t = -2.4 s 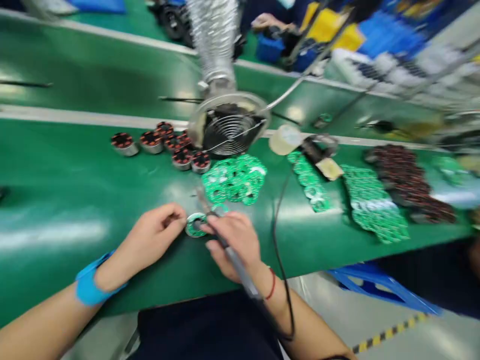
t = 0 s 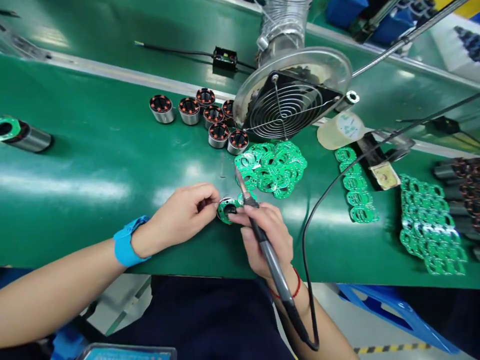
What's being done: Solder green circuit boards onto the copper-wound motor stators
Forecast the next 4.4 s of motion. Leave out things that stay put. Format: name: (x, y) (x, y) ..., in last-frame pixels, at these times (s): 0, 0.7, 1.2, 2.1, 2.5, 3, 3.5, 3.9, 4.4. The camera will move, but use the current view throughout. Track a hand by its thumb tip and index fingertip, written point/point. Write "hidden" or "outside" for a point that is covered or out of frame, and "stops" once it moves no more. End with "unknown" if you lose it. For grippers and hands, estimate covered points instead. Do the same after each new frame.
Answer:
soldering iron: (266, 250) (287, 260) (255, 235) (272, 221) (250, 219) (294, 252) (296, 254) (295, 260) (269, 246)
copper-wound stator with green board: (228, 210) (228, 213) (227, 212) (29, 101) stops
copper-wound stator: (161, 109) (161, 109) (161, 109) (167, 134) (215, 204) (215, 205) (213, 198) (213, 199) (211, 202)
left hand: (212, 204)/(212, 212) (209, 200)/(211, 208) (216, 201)/(224, 195) (172, 139)/(169, 137) (215, 211)/(219, 197) (214, 211)/(224, 198) (216, 205)/(223, 191) (216, 205)/(223, 193) (222, 211)/(221, 196)
right hand: (242, 228)/(238, 209) (262, 247)/(254, 222) (234, 220)/(237, 194) (256, 206)/(262, 190) (246, 212)/(236, 193) (265, 229)/(266, 219) (265, 235)/(264, 229) (266, 236)/(267, 226) (250, 225)/(249, 210)

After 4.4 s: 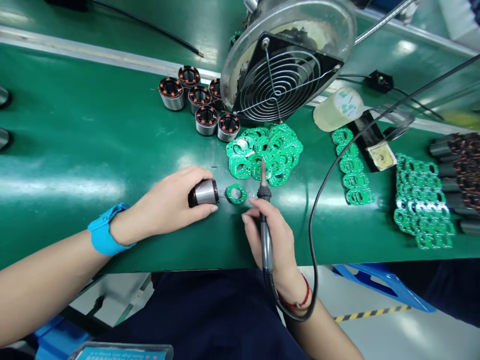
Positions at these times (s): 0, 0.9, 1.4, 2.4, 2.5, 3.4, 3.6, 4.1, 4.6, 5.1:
soldering iron: (265, 235) (240, 227) (249, 225) (292, 251) (288, 246) (244, 226) (243, 240) (286, 246) (286, 247) (259, 219)
copper-wound stator: (204, 194) (207, 204) (208, 205) (212, 205) (213, 205) (211, 204) (209, 205) (217, 202) (219, 203) (222, 204)
green ring circuit board: (236, 194) (218, 204) (217, 205) (218, 204) (218, 204) (219, 201) (216, 203) (222, 200) (222, 200) (225, 203)
left hand: (215, 203)/(214, 187) (204, 206)/(206, 200) (209, 191)/(209, 198) (204, 193)/(204, 198) (204, 192)/(204, 197) (214, 200)/(214, 204) (216, 199)/(214, 202) (210, 194)/(210, 199) (210, 192)/(210, 198) (217, 205)/(225, 210)
right hand: (246, 215)/(243, 200) (218, 213)/(219, 188) (223, 214)/(217, 185) (267, 237)/(250, 219) (262, 231)/(256, 207) (221, 214)/(218, 189) (226, 215)/(214, 203) (262, 232)/(251, 203) (261, 229)/(253, 203) (244, 206)/(234, 179)

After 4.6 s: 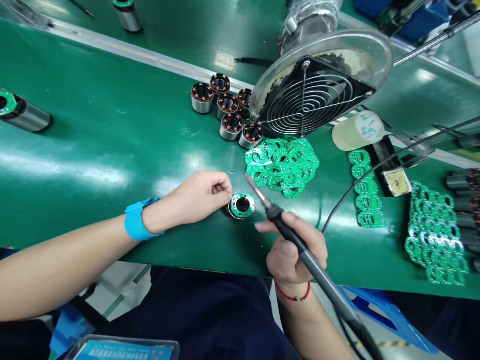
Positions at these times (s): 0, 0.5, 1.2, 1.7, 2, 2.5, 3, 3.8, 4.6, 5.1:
soldering iron: (307, 260) (276, 228) (270, 241) (320, 271) (320, 281) (277, 238) (264, 209) (264, 213) (271, 226) (318, 260)
copper-wound stator: (241, 208) (246, 209) (243, 210) (243, 209) (243, 209) (241, 208) (191, 174) (82, 101) stops
copper-wound stator: (231, 126) (231, 126) (231, 126) (231, 126) (231, 126) (231, 126) (231, 126) (214, 193) (225, 204) (227, 197)
green ring circuit board: (242, 205) (247, 208) (244, 208) (245, 207) (245, 207) (244, 207) (191, 172) (69, 91) stops
left hand: (227, 196)/(227, 202) (235, 209)/(241, 215) (242, 205)/(236, 210) (231, 202)/(226, 207) (230, 203)/(226, 207) (231, 201)/(236, 199) (179, 152)/(179, 144) (213, 209)/(221, 183) (226, 211)/(233, 198) (229, 206)/(236, 191)
right hand: (281, 239)/(277, 212) (260, 214)/(256, 187) (252, 220)/(247, 200) (300, 263)/(274, 234) (290, 266)/(271, 240) (254, 215)/(255, 194) (252, 202)/(250, 183) (252, 206)/(253, 184) (258, 208)/(258, 190) (286, 235)/(280, 226)

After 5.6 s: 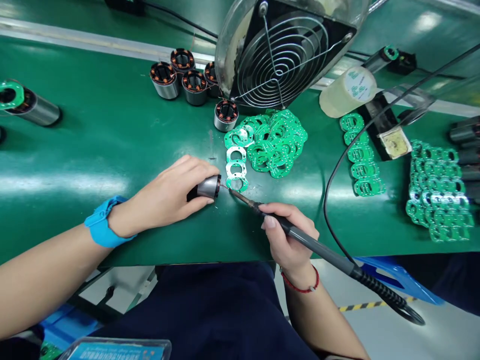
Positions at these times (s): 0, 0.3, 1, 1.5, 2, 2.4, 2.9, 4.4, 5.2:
soldering iron: (300, 236) (300, 236) (296, 240) (270, 216) (275, 207) (256, 205) (238, 215) (279, 223) (236, 210)
copper-wound stator: (208, 187) (208, 188) (208, 188) (207, 197) (202, 193) (207, 194) (204, 194) (210, 192) (209, 189)
green ring circuit board: (237, 184) (237, 184) (237, 184) (239, 190) (234, 182) (218, 194) (213, 192) (217, 192) (218, 188)
left hand: (213, 195)/(220, 182) (212, 194)/(219, 182) (211, 195)/(220, 183) (219, 207)/(219, 186) (205, 194)/(211, 184) (201, 175)/(200, 184) (201, 176)/(200, 184) (198, 185)/(200, 187) (205, 179)/(205, 184)
right hand: (264, 213)/(256, 211) (265, 214)/(256, 211) (263, 215)/(265, 194) (244, 198)/(257, 176) (242, 186)/(255, 167) (230, 186)/(228, 165) (214, 203)/(210, 173) (250, 208)/(243, 174) (207, 202)/(209, 166)

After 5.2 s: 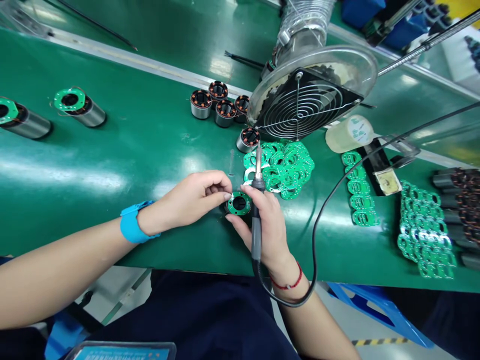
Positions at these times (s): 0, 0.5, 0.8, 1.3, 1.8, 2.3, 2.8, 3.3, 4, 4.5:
soldering iron: (257, 225) (283, 246) (306, 262) (261, 230) (256, 230) (287, 249) (307, 269) (257, 232) (360, 174) (321, 209)
copper-wound stator: (237, 204) (237, 204) (237, 205) (238, 205) (237, 207) (236, 207) (237, 208) (236, 207) (214, 190) (45, 149)
green ring circuit board: (239, 203) (238, 203) (239, 204) (239, 203) (240, 206) (239, 206) (239, 206) (238, 206) (223, 190) (11, 141)
left hand: (229, 194)/(228, 198) (224, 197)/(225, 202) (223, 195)/(223, 200) (222, 194)/(223, 201) (230, 196)/(229, 203) (224, 199)/(224, 204) (221, 199)/(219, 203) (219, 200)/(219, 204) (217, 202)/(221, 204) (196, 117)/(201, 102)
right hand: (227, 215)/(238, 183) (257, 223)/(258, 199) (279, 246)/(262, 224) (241, 215)/(237, 190) (228, 216)/(240, 185) (260, 224)/(263, 201) (274, 247)/(257, 232) (235, 214)/(233, 186) (351, 152)/(349, 145) (298, 193)/(304, 178)

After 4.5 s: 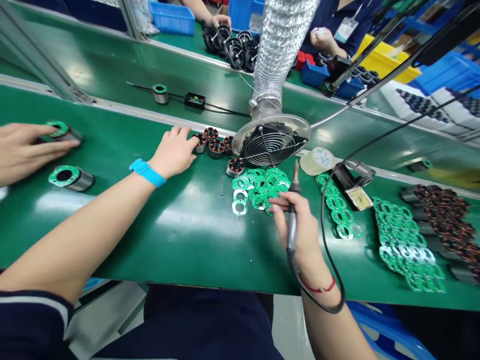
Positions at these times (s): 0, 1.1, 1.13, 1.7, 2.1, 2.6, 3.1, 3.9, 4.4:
soldering iron: (292, 220) (259, 243) (259, 245) (282, 253) (281, 256) (279, 258) (277, 262) (276, 260) (275, 255)
copper-wound stator: (198, 143) (222, 221) (222, 221) (218, 208) stops
left hand: (195, 153)/(199, 142) (223, 232)/(226, 218) (223, 232)/(226, 218) (218, 215)/(226, 201) (217, 212)/(226, 200) stops
right hand: (274, 208)/(277, 196) (242, 228)/(243, 213) (242, 228)/(241, 215) (257, 235)/(258, 221) (255, 240)/(252, 232) (254, 242)/(249, 234) (253, 243)/(248, 234) (252, 242)/(248, 231) (256, 239)/(261, 216)

